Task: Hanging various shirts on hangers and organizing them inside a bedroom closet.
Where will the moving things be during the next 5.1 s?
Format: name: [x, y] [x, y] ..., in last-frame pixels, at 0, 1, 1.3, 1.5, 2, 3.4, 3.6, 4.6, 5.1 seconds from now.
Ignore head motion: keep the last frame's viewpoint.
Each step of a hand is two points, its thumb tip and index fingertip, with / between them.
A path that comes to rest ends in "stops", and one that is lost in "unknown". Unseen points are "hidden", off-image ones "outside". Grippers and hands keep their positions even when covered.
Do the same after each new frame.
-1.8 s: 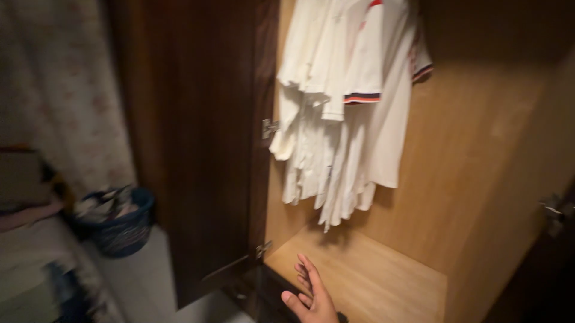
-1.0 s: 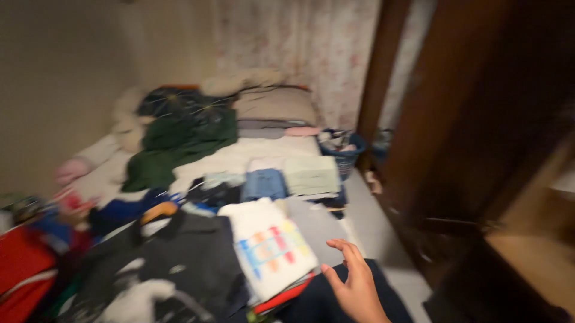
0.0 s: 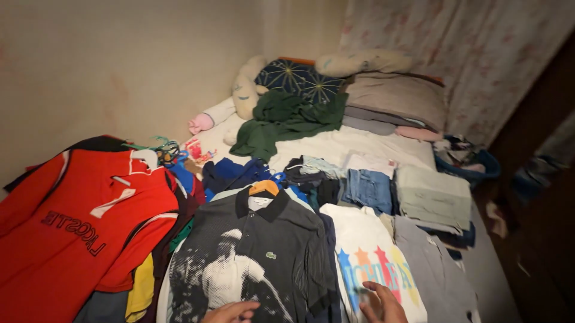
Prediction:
black printed polo on wooden hanger: [252, 262] [240, 237] [251, 225] [248, 204] [257, 201] [209, 205] [212, 205] [196, 210] [176, 195]
mint green polo on blue hanger: [226, 194] [226, 194] [226, 194] [226, 194] [279, 214] [249, 236] [254, 236] [217, 229] [194, 207]
dark navy polo with white logo: hidden hidden hidden hidden hidden [284, 230] [284, 233] [218, 221] [211, 221]
right hand: [361, 301]/[365, 280] [293, 217]/[296, 203] [298, 216]/[304, 207] [294, 219]/[300, 210] [306, 211]/[309, 208] [305, 210]/[308, 205] [305, 214]/[308, 209] [295, 217]/[296, 214] [307, 216]/[310, 209]

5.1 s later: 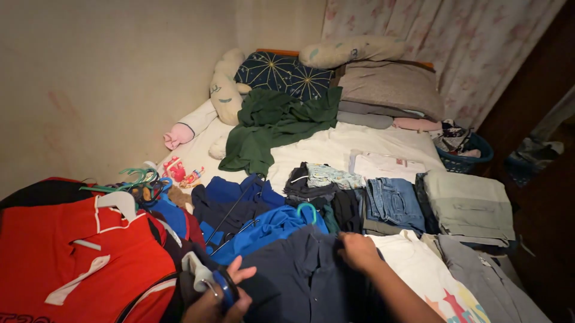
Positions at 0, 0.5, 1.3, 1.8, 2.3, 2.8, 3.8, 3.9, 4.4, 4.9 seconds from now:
black printed polo on wooden hanger: [187, 296] [208, 312] hidden hidden hidden hidden hidden hidden hidden hidden
mint green polo on blue hanger: [199, 269] [215, 277] hidden hidden hidden hidden hidden hidden hidden hidden
dark navy polo with white logo: [235, 305] [284, 317] hidden hidden hidden hidden hidden hidden hidden hidden
slate blue polo on green hanger: [305, 278] [332, 315] hidden hidden hidden hidden hidden hidden hidden hidden
left hand: [238, 297]/[244, 268] [297, 307]/[290, 269] unknown

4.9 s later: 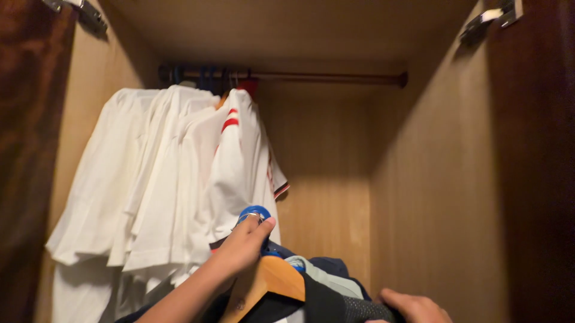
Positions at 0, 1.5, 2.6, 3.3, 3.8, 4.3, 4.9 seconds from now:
black printed polo on wooden hanger: [301, 307] [335, 151] [283, 132] stops
mint green polo on blue hanger: [331, 280] hidden hidden [358, 261] [407, 253] [414, 210] [338, 175]
dark navy polo with white logo: [331, 267] hidden hidden [388, 227] [254, 261] [283, 261] [294, 242]
slate blue polo on green hanger: [280, 251] hidden hidden hidden hidden [308, 250] hidden
right hand: [380, 320]/[382, 298] [339, 93]/[341, 93] [294, 153]/[293, 122] [400, 252]/[401, 246] [469, 183]/[472, 185] [405, 108]/[400, 104] [341, 83]/[341, 83]

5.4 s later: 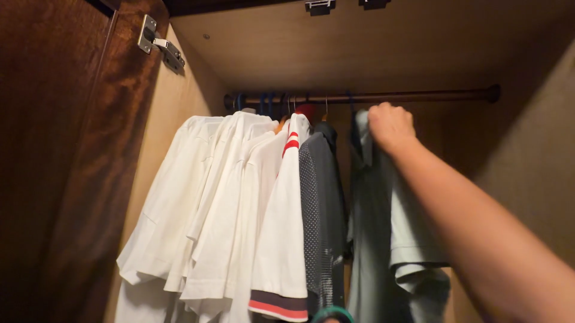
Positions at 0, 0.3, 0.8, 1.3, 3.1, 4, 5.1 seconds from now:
mint green polo on blue hanger: [391, 233] [359, 238] [322, 206] stops
dark navy polo with white logo: outside outside outside outside hidden [399, 215] [342, 217]
slate blue polo on green hanger: hidden hidden outside outside outside [381, 297] hidden
right hand: [378, 115]/[378, 117] [328, 146]/[334, 130] outside outside unknown

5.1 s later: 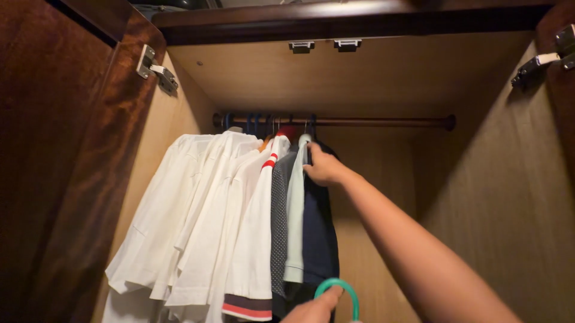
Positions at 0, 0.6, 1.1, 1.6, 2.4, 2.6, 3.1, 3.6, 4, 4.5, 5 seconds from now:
black printed polo on wooden hanger: [279, 224] [279, 224] [279, 224] [279, 224] [279, 224] [279, 224] [279, 224] [221, 185] [240, 199] [240, 199] [170, 201]
mint green polo on blue hanger: [296, 215] [296, 215] [296, 215] [296, 215] [296, 215] [296, 215] [296, 215] [241, 185] [258, 194] [258, 194] [192, 194]
dark navy polo with white logo: [319, 229] [304, 175] [304, 175] [304, 175] [312, 187] [315, 188] [308, 198] [274, 206] [276, 173] [248, 192] [205, 188]
slate blue polo on green hanger: hidden outside outside outside [430, 269] [427, 239] [352, 216] [330, 212] [292, 213] [294, 204] [236, 200]
bunch of white shirts on hangers: [202, 229] [202, 229] [202, 229] [202, 229] [202, 229] [202, 229] [202, 229] [150, 197] [152, 198] [152, 198] [116, 179]
right hand: [305, 164]/[309, 143] outside/[534, 292] outside outside [470, 169]/[463, 152] [427, 133]/[418, 122] [359, 128]/[354, 123] [319, 132]/[317, 128] [323, 126]/[321, 136] [295, 132]/[277, 141] [249, 143]/[239, 144]

